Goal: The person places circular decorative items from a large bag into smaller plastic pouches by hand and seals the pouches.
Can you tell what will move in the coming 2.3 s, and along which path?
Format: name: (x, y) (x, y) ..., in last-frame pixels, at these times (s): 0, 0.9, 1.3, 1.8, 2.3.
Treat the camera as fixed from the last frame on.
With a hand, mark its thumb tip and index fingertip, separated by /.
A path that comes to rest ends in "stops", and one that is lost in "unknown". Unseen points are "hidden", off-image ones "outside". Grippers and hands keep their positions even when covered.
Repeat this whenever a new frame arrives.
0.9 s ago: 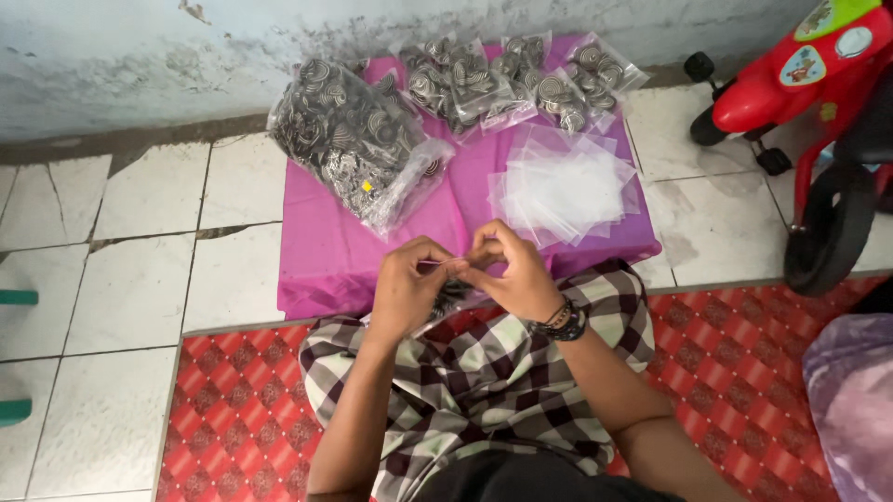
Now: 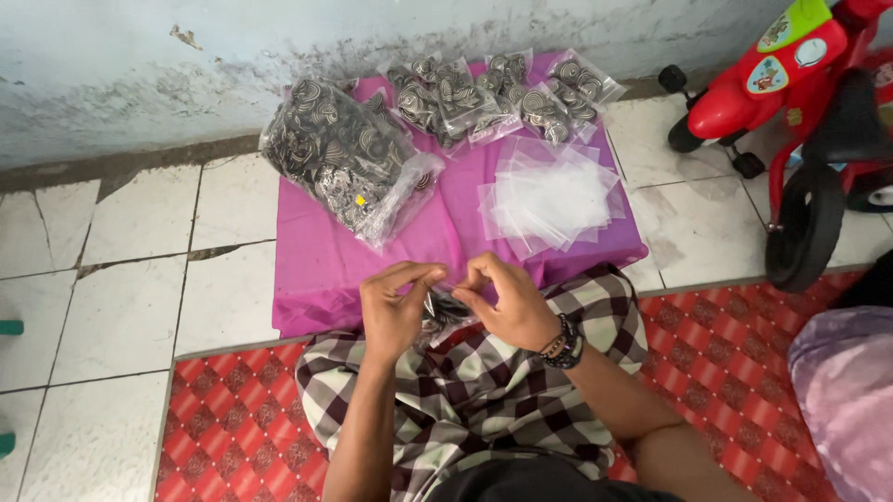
small clear pouch of dark round ornaments: (445, 310) (458, 306) (452, 308) (511, 247) (521, 73)
left hand: (444, 274)/(449, 273) (464, 289)/(473, 289) (453, 273)/(458, 273) (402, 271)/(379, 231) (339, 335)/(348, 330)
right hand: (458, 290)/(469, 284) (477, 304)/(489, 293) (474, 295)/(490, 287) (535, 223)/(535, 210) (545, 68)/(542, 75)

